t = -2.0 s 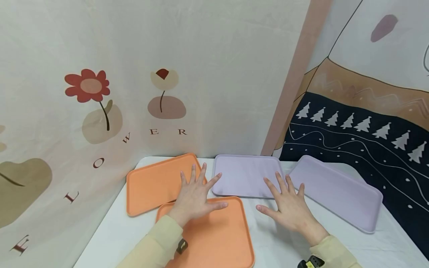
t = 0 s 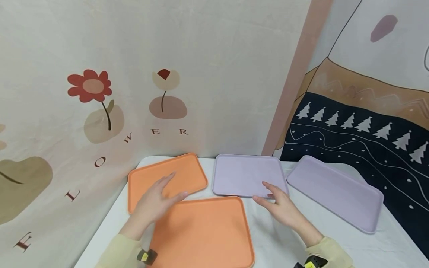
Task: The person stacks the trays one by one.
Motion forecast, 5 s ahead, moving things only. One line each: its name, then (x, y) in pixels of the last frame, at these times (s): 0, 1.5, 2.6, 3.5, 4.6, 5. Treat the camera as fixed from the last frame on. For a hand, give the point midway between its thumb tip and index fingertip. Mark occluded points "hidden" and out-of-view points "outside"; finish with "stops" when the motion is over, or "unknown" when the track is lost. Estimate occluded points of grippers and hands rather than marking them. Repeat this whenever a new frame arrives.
left hand: (174, 181) (154, 207) (150, 225) (150, 224) (149, 222) (148, 220)
right hand: (253, 190) (243, 209) (238, 219) (239, 219) (240, 220) (242, 217)

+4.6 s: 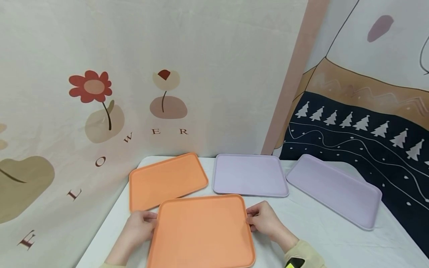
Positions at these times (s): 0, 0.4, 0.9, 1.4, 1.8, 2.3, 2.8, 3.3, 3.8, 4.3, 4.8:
orange tray: (202, 230) (203, 229) (205, 224) (210, 221) (215, 217) (223, 213) (228, 212) (234, 210) (236, 210) (240, 210) (243, 212)
left hand: (150, 220) (150, 218) (152, 213) (156, 207) (161, 202) (168, 197) (173, 194) (178, 192) (182, 192) (185, 192) (188, 193)
right hand: (240, 218) (242, 215) (245, 210) (249, 205) (256, 202) (264, 200) (270, 199) (275, 198) (278, 199) (281, 198) (283, 201)

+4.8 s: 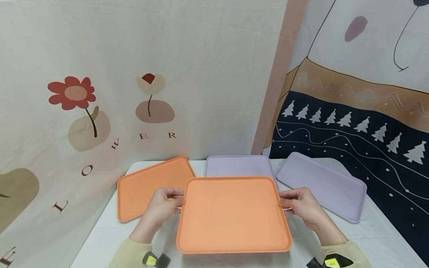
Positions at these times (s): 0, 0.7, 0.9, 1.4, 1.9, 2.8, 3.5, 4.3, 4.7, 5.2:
orange tray: (233, 213) (237, 214) (239, 216) (242, 219) (245, 223) (246, 226) stops
left hand: (178, 197) (182, 199) (184, 200) (188, 204) (191, 208) (194, 212) (195, 214) (194, 215) (192, 212) (193, 203)
right hand: (272, 199) (276, 201) (277, 202) (279, 206) (282, 210) (281, 215) (282, 217) (283, 218) (284, 217) (284, 207)

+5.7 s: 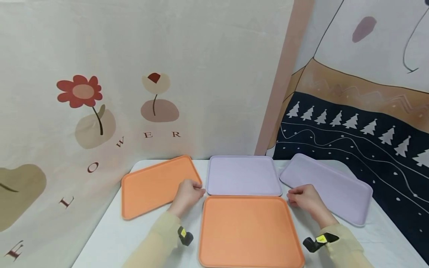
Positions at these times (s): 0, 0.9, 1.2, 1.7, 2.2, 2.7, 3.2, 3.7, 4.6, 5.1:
left hand: (198, 190) (200, 177) (201, 176) (201, 177) (200, 177) (198, 176) (198, 173) (197, 173) (199, 173) (198, 177)
right hand: (283, 196) (277, 187) (279, 186) (278, 186) (276, 185) (277, 183) (277, 183) (279, 181) (282, 183) (283, 184)

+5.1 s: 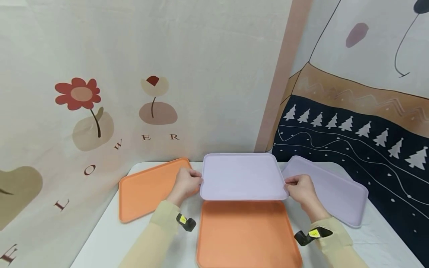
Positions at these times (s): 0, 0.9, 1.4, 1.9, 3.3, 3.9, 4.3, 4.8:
lavender tray: (243, 176) (243, 183) (244, 187) (244, 192) (245, 204) (245, 209) (246, 213) (246, 216)
left hand: (196, 180) (193, 186) (194, 192) (194, 196) (193, 207) (193, 212) (193, 217) (193, 220)
right hand: (281, 186) (283, 193) (285, 198) (286, 203) (289, 217) (290, 223) (291, 227) (291, 231)

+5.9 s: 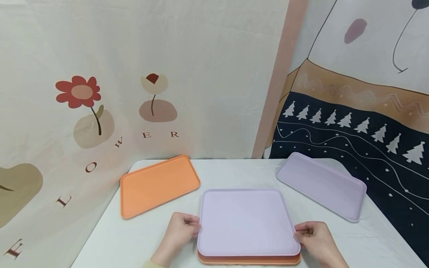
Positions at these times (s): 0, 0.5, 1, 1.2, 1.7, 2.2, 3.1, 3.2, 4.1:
left hand: (193, 225) (194, 227) (194, 230) (194, 230) (193, 231) (194, 232) (193, 232) (193, 230) (180, 207)
right hand: (289, 234) (289, 236) (291, 238) (291, 239) (291, 240) (291, 241) (292, 240) (293, 239) (292, 211)

